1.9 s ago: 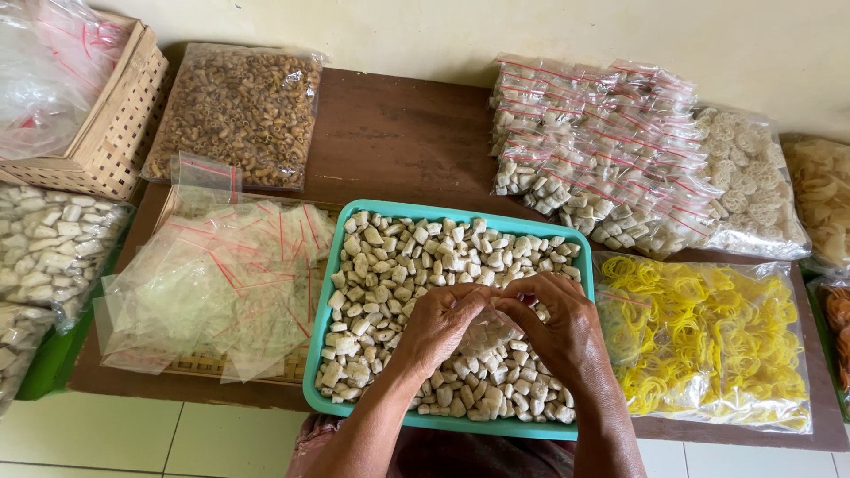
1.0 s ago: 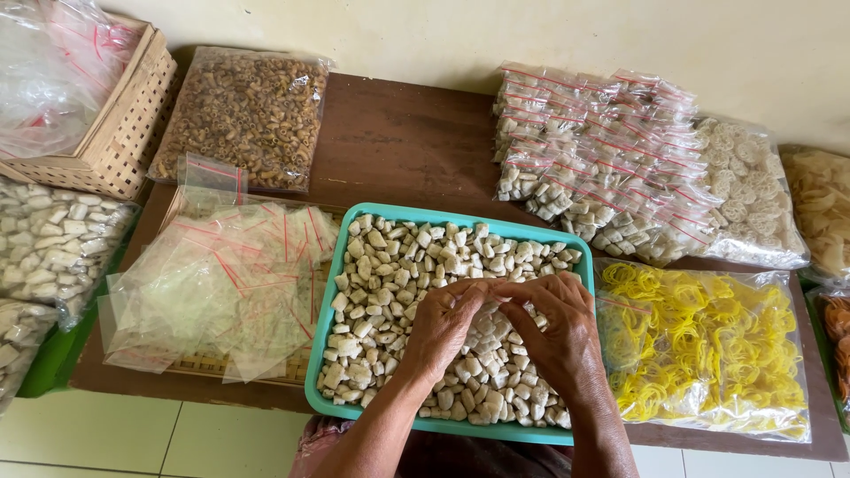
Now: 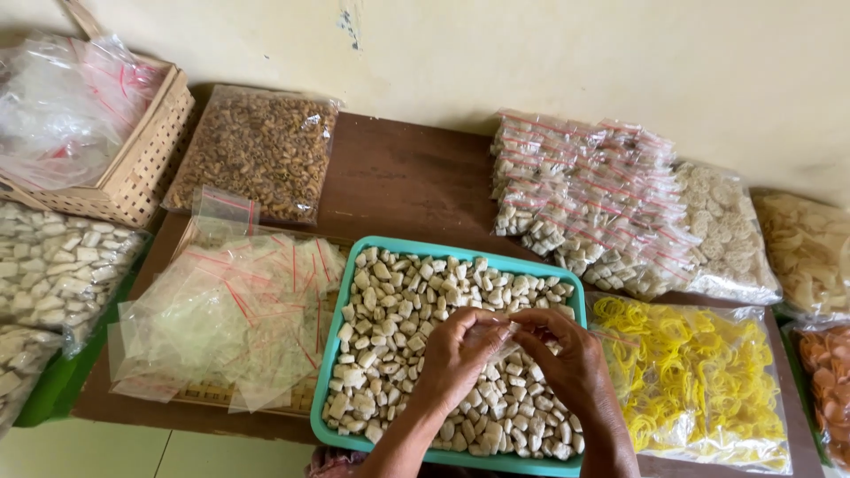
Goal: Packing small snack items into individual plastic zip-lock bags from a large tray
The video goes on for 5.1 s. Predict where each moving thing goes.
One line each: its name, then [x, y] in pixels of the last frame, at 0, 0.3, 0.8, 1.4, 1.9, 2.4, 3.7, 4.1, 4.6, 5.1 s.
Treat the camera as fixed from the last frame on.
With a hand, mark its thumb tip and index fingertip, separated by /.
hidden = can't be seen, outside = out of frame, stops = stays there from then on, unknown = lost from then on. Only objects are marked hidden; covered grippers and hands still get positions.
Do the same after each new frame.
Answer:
small clear zip-lock bag of snacks: [502, 345] [543, 249] [524, 222] stops
small clear zip-lock bag with red strip: hidden hidden hidden hidden [248, 316] [266, 327] [476, 455] [462, 458] [458, 435] [469, 459]
left hand: [506, 338]/[505, 327] [490, 310]/[478, 274] [494, 308]/[489, 277] [469, 323]/[469, 292] [268, 351]/[232, 330] [276, 347]/[262, 347] [472, 458]/[447, 453] [431, 419]/[443, 425] [461, 462]/[450, 385] [460, 456]/[454, 438]
right hand: [515, 341]/[516, 323] [579, 246]/[579, 245] [535, 219]/[532, 209] [496, 409]/[488, 387] [486, 402]/[486, 377] [485, 406]/[485, 380] outside/[507, 442] outside/[462, 454] [485, 458]/[485, 451] [480, 439]/[471, 442]

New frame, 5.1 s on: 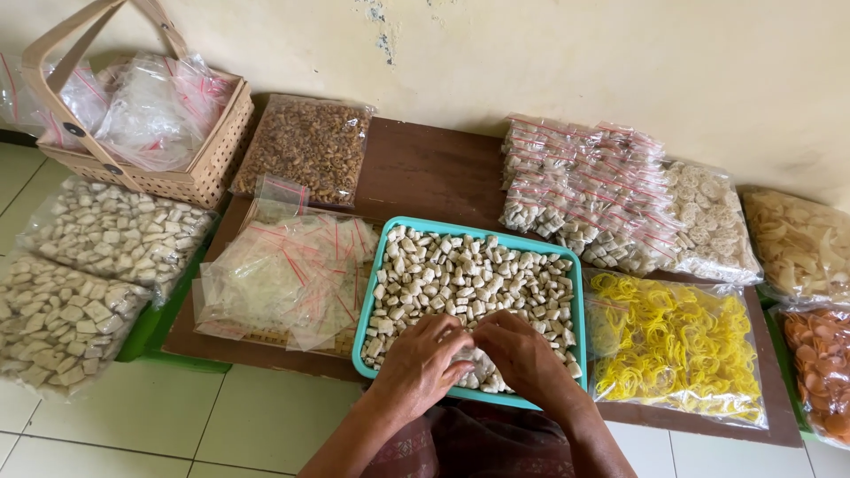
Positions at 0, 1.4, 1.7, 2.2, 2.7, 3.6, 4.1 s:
small clear zip-lock bag with red strip: [473, 361] [478, 263] [493, 269] [502, 275] [495, 267] [482, 266] [500, 283]
handful of pale snack pieces: hidden [513, 288] [540, 255] [516, 252] hidden hidden hidden
handful of pale snack pieces: hidden hidden hidden hidden hidden [509, 293] [531, 264]
left hand: [466, 363]/[461, 347] [457, 269]/[473, 261] [468, 283]/[482, 280] [486, 294]/[500, 283] [476, 278]/[482, 275] [462, 277]/[471, 274] [475, 299]/[490, 291]
right hand: [481, 344]/[475, 348] [503, 283]/[498, 282] [573, 232]/[550, 239] [558, 234]/[524, 252] [554, 244]/[501, 243] [508, 273]/[502, 275] [579, 239]/[547, 254]

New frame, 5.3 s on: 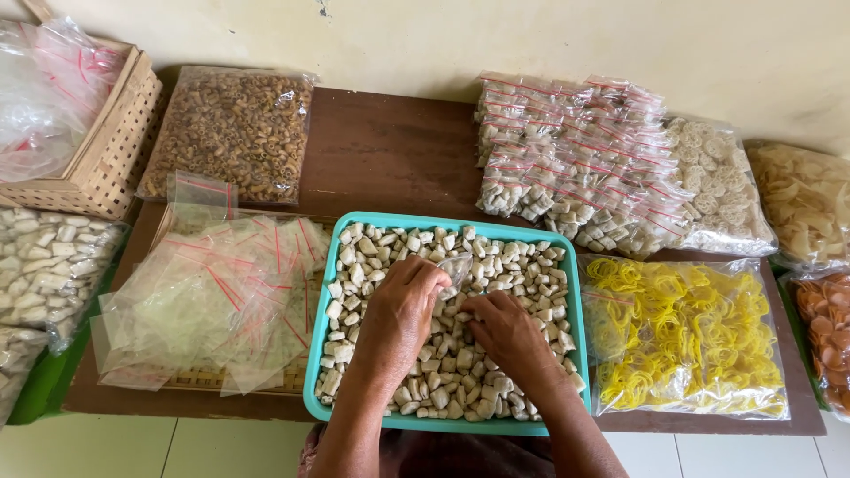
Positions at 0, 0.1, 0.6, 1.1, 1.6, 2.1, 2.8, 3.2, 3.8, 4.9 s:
small clear zip-lock bag with red strip: [454, 272] [456, 275] [479, 290] [470, 281] [459, 277] [462, 287] [477, 297] [480, 297] [453, 277] [453, 278]
handful of pale snack pieces: hidden [482, 311] [514, 269] [478, 271] hidden hidden hidden hidden hidden hidden
left hand: [437, 290]/[445, 285] [437, 292]/[446, 287] [452, 307]/[466, 300] [444, 303]/[461, 294] [435, 291]/[445, 286] [436, 298]/[447, 293] [449, 310]/[463, 298] [450, 310]/[468, 301] [432, 293]/[442, 286] [431, 291]/[440, 286]
right hand: [471, 324]/[463, 305] [477, 317]/[468, 305] [568, 250]/[534, 243] [483, 295]/[467, 292] [502, 352]/[507, 306] [499, 306]/[488, 301] [509, 302]/[478, 281] [499, 284]/[482, 244] [473, 332]/[465, 320] [475, 330]/[465, 310]

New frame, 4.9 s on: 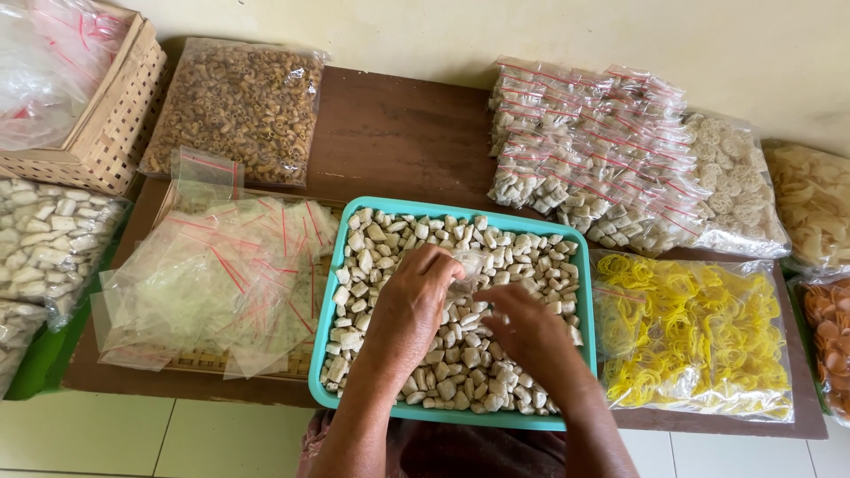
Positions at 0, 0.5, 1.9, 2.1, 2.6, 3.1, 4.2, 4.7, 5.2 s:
small clear zip-lock bag with red strip: [466, 268] [464, 269] [476, 281] [482, 276] [478, 276] [470, 275] [486, 290] [491, 296] [492, 296]
left hand: [442, 280]/[453, 275] [438, 284]/[453, 278] [455, 294]/[471, 289] [451, 293]/[468, 289] [446, 290]/[463, 285] [443, 290]/[460, 284] [490, 320]/[484, 272] [498, 326]/[488, 296] [488, 333]/[485, 308]
right hand: [485, 321]/[475, 301] [482, 326]/[475, 311] [517, 306]/[505, 294] [520, 283]/[512, 269] [515, 280]/[504, 260] [510, 291]/[506, 283] [509, 293]/[507, 281] [515, 299]/[511, 279] [518, 297]/[511, 277]

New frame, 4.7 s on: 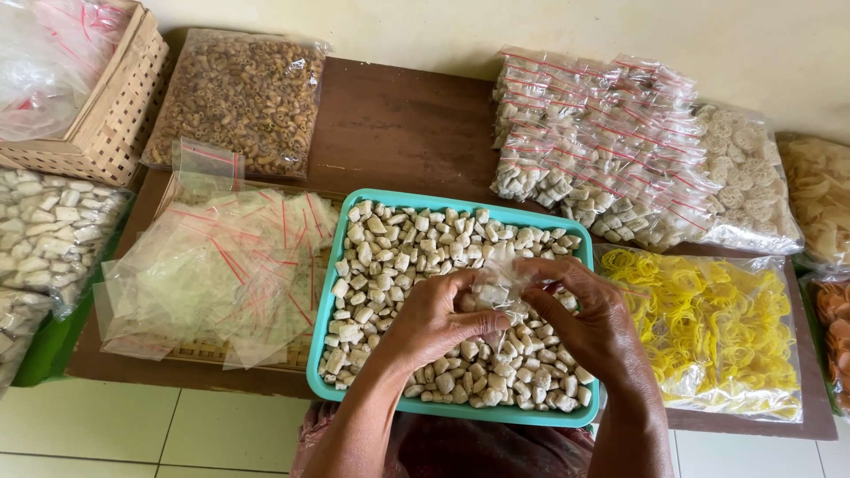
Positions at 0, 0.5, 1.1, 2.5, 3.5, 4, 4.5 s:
small clear zip-lock bag with red strip: [497, 291] [498, 291] [498, 296] [496, 291] [430, 236] [469, 264] [490, 290]
left hand: [503, 322]/[494, 290] [493, 328]/[491, 302] [493, 343]/[488, 319] [501, 309]/[503, 292] [436, 239]/[434, 223] [470, 276]/[473, 256] [493, 311]/[491, 293]
right hand: [521, 294]/[517, 274] [525, 293]/[517, 272] [531, 291]/[511, 275] [523, 297]/[518, 289] [505, 329]/[500, 307] [531, 271]/[531, 259] [511, 281]/[503, 267]

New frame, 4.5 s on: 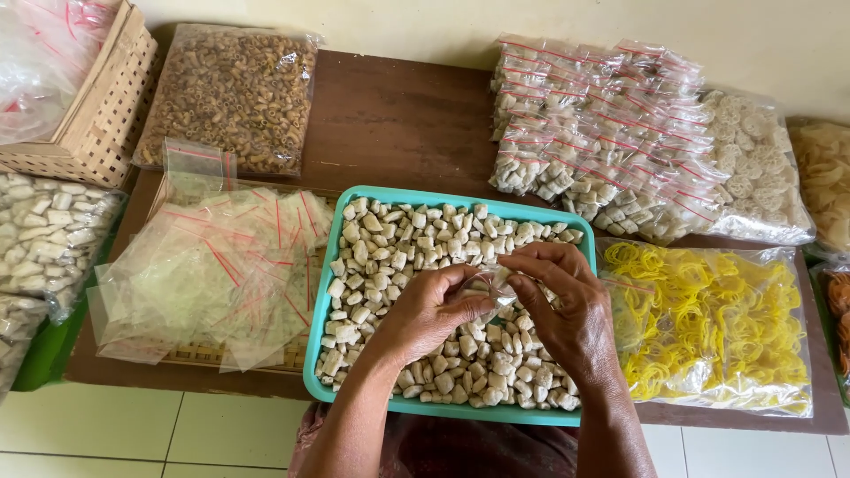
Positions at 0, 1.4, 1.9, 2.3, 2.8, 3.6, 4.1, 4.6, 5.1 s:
small clear zip-lock bag with red strip: [489, 287] [463, 265] [479, 276] [484, 295] [481, 287] [448, 257] [462, 270] [460, 272] [474, 284]
left hand: [492, 308]/[491, 289] [460, 275]/[463, 248] [474, 287]/[475, 264] [493, 316]/[495, 290] [492, 302]/[492, 281] [454, 260]/[451, 235] [467, 278]/[466, 247] [476, 281]/[470, 251] [484, 301]/[476, 276]
right hand: [510, 277]/[502, 263] [486, 323]/[481, 305] [542, 280]/[550, 270] [506, 291]/[512, 286] [499, 289]/[501, 291] [502, 317]/[502, 309] [523, 286]/[518, 277] [533, 267]/[524, 254] [520, 277]/[519, 266]

